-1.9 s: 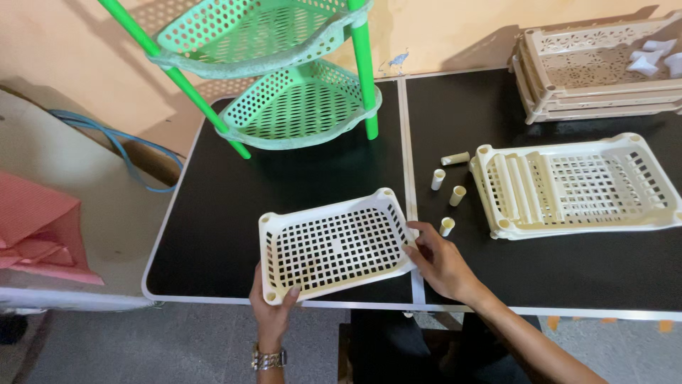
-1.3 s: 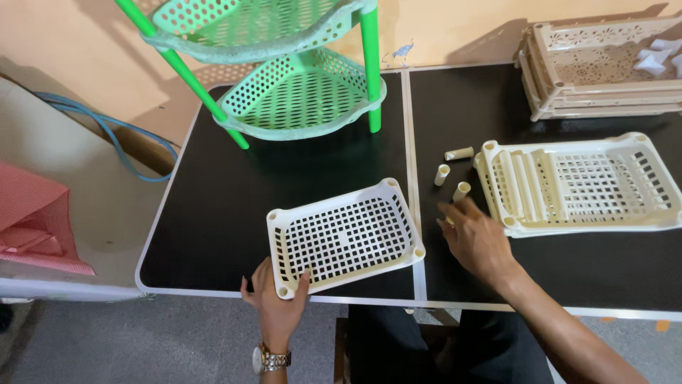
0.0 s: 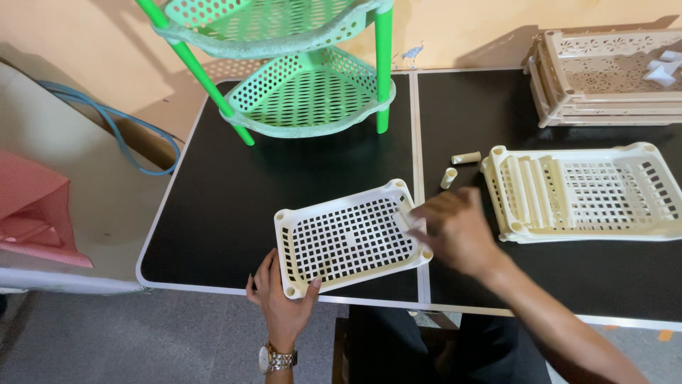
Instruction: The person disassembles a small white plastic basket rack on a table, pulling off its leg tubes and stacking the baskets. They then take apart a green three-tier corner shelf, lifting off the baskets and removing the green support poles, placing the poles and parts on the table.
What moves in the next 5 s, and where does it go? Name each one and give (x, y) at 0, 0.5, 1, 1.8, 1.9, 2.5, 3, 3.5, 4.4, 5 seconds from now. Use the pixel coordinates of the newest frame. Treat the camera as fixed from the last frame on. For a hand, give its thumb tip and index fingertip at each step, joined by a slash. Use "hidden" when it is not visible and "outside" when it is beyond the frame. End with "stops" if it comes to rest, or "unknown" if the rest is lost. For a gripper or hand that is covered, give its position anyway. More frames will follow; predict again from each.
white plastic lattice basket: (352, 238) (351, 237) (352, 237) (353, 236) (354, 236) (352, 236) (357, 236) (443, 196) (574, 189) (568, 190)
short white leg tube: (408, 215) (388, 232) stops
short white leg tube: (448, 178) (432, 192) (413, 207) (665, 190) stops
left hand: (319, 280)/(281, 254) (313, 278)/(280, 254) (309, 276)/(280, 254) (305, 278)/(281, 253) (305, 279)/(281, 253) (292, 276)/(276, 253) (292, 263)/(283, 246) (371, 220)/(362, 197) (517, 201)/(504, 177) (492, 191)/(462, 176)
right hand: (411, 236)/(415, 218) (424, 210)/(426, 189) (421, 217)/(418, 206) (451, 155)/(451, 159) (444, 156)/(444, 157) (363, 227)/(373, 210) (418, 219)/(426, 213) (536, 180)/(537, 161) (680, 184)/outside outside

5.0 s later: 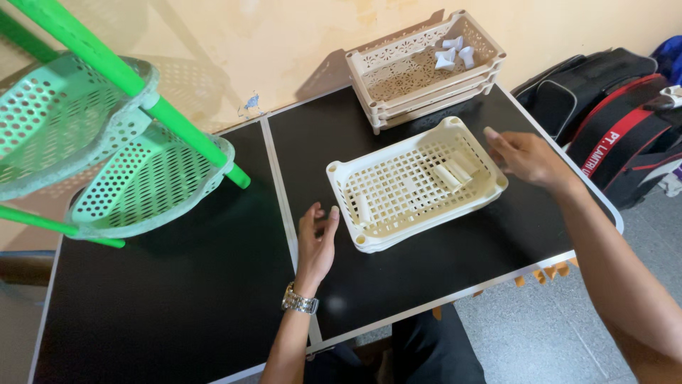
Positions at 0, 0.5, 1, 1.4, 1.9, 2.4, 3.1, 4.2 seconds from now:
white plastic lattice basket: (412, 182) (416, 181) (413, 177) (417, 181) (389, 184) (316, 171) (307, 157) (297, 120)
stack of cream lattice baskets: (421, 217) (422, 212) (424, 209) (426, 213) (398, 216) (327, 208) (320, 190) (308, 151)
left hand: (336, 213)/(320, 203) (346, 217)/(344, 200) (349, 220)/(343, 205) (348, 217)/(345, 198) (331, 216)/(320, 196) (256, 191)/(261, 180) (269, 222)/(236, 201) (270, 177)/(256, 165)
right hand: (489, 135)/(490, 145) (487, 139)/(476, 161) (474, 131)/(471, 153) (488, 126)/(475, 139) (461, 143)/(446, 153) (381, 134)/(375, 152) (396, 155)/(387, 144) (354, 145)/(363, 134)

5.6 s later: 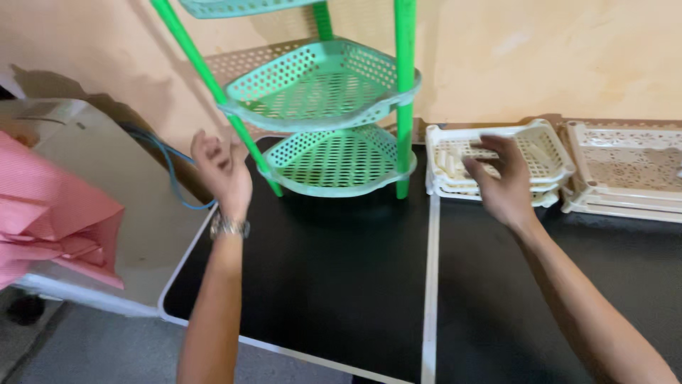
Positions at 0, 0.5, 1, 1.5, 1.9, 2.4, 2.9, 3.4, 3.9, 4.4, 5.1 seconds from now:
green tiered corner shelf: (323, 101) (323, 103) (339, 158) (421, 204) (376, 188) stops
green triangular basket with barcode sticker: (250, 5) outside (292, 14) (431, 49) (454, 55) (438, 55) (370, 43) (345, 36) (348, 27) (370, 44) (363, 64)
left hand: (239, 145)/(208, 135) (241, 109)/(229, 96) (246, 188)/(217, 156) (319, 245)/(282, 198) (274, 225)/(251, 194) (230, 84)/(232, 85) (163, 88)/(159, 75) (142, 77)/(142, 66) (138, 64)/(135, 45) (132, 74)/(145, 70) (160, 76)/(165, 66)
right hand: (467, 163)/(485, 140) (395, 95)/(417, 68) (441, 153)/(464, 115) (577, 237)/(611, 188) (665, 214)/outside outside outside/(590, 0) outside outside outside outside

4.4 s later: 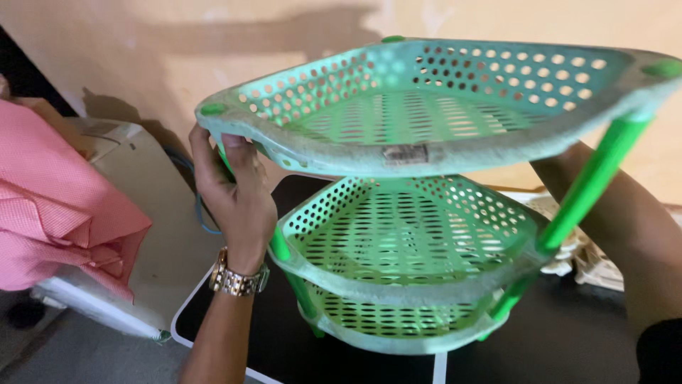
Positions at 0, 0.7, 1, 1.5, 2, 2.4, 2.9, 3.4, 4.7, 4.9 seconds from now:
green triangular basket with barcode sticker: (421, 109) (409, 123) (407, 122) (424, 112) (433, 111) (425, 105) (423, 94) (419, 78) outside outside
left hand: (231, 131)/(236, 124) (245, 129)/(247, 119) (251, 131)/(247, 118) (256, 130)/(253, 115) (256, 137)/(248, 113) (245, 129)/(233, 104) (251, 128)/(248, 107) (247, 102)/(238, 74) outside/(561, 364) outside/(541, 355)
right hand: (512, 67)/(491, 64) (478, 57)/(463, 62) (481, 58)/(465, 64) (595, 49)/(549, 59) (649, 122)/(655, 100) (648, 105)/(633, 93) (661, 85)/(654, 60) outside/(677, 67) outside outside

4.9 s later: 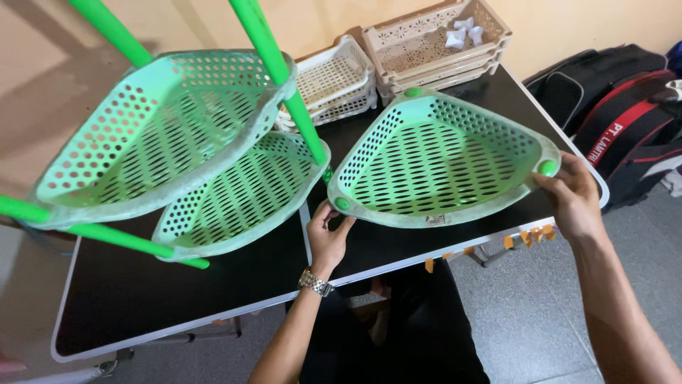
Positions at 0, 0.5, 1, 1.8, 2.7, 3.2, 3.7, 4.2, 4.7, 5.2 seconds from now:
green triangular basket with barcode sticker: (437, 160) (434, 169) (446, 197) stops
green support pole: (259, 34) (259, 34) (259, 34) (266, 9) (230, 19) (229, 22) (223, 7) (377, 82) (440, 182) (435, 186)
left hand: (355, 215)/(345, 196) (360, 216)/(350, 197) (357, 226)/(340, 206) (233, 196)/(215, 177) (274, 133)/(264, 123) (276, 130)/(268, 120) (283, 130)/(274, 122) (290, 127)/(278, 119) (290, 126)/(282, 106) (292, 119)/(270, 99)
right hand: (545, 177)/(550, 154) (529, 181)/(532, 164) (565, 173)/(576, 155) (266, 75)/(282, 41) (226, 51)/(238, 13) (228, 44)/(241, 14) (230, 10)/outside (380, 98)/(383, 82) (437, 195)/(438, 173) (431, 205)/(435, 171)

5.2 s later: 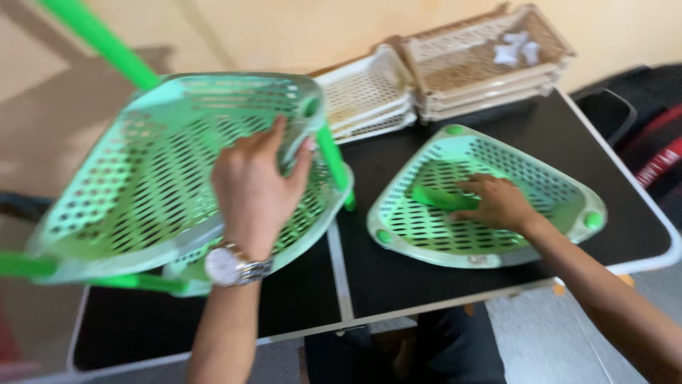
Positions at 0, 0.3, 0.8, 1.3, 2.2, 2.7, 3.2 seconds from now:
green support pole: (458, 202) (453, 223) hidden hidden hidden hidden hidden
green support pole: (23, 265) (23, 265) (23, 265) outside outside outside outside
left hand: (310, 141)/(285, 117) (305, 178)/(231, 121) (84, 252)/outside (63, 240)/(0, 229) (70, 222)/(22, 213) (70, 222)/(26, 212) (70, 216)/(24, 207)
right hand: (453, 222)/(458, 185) (410, 152)/(415, 125) outside outside outside outside outside

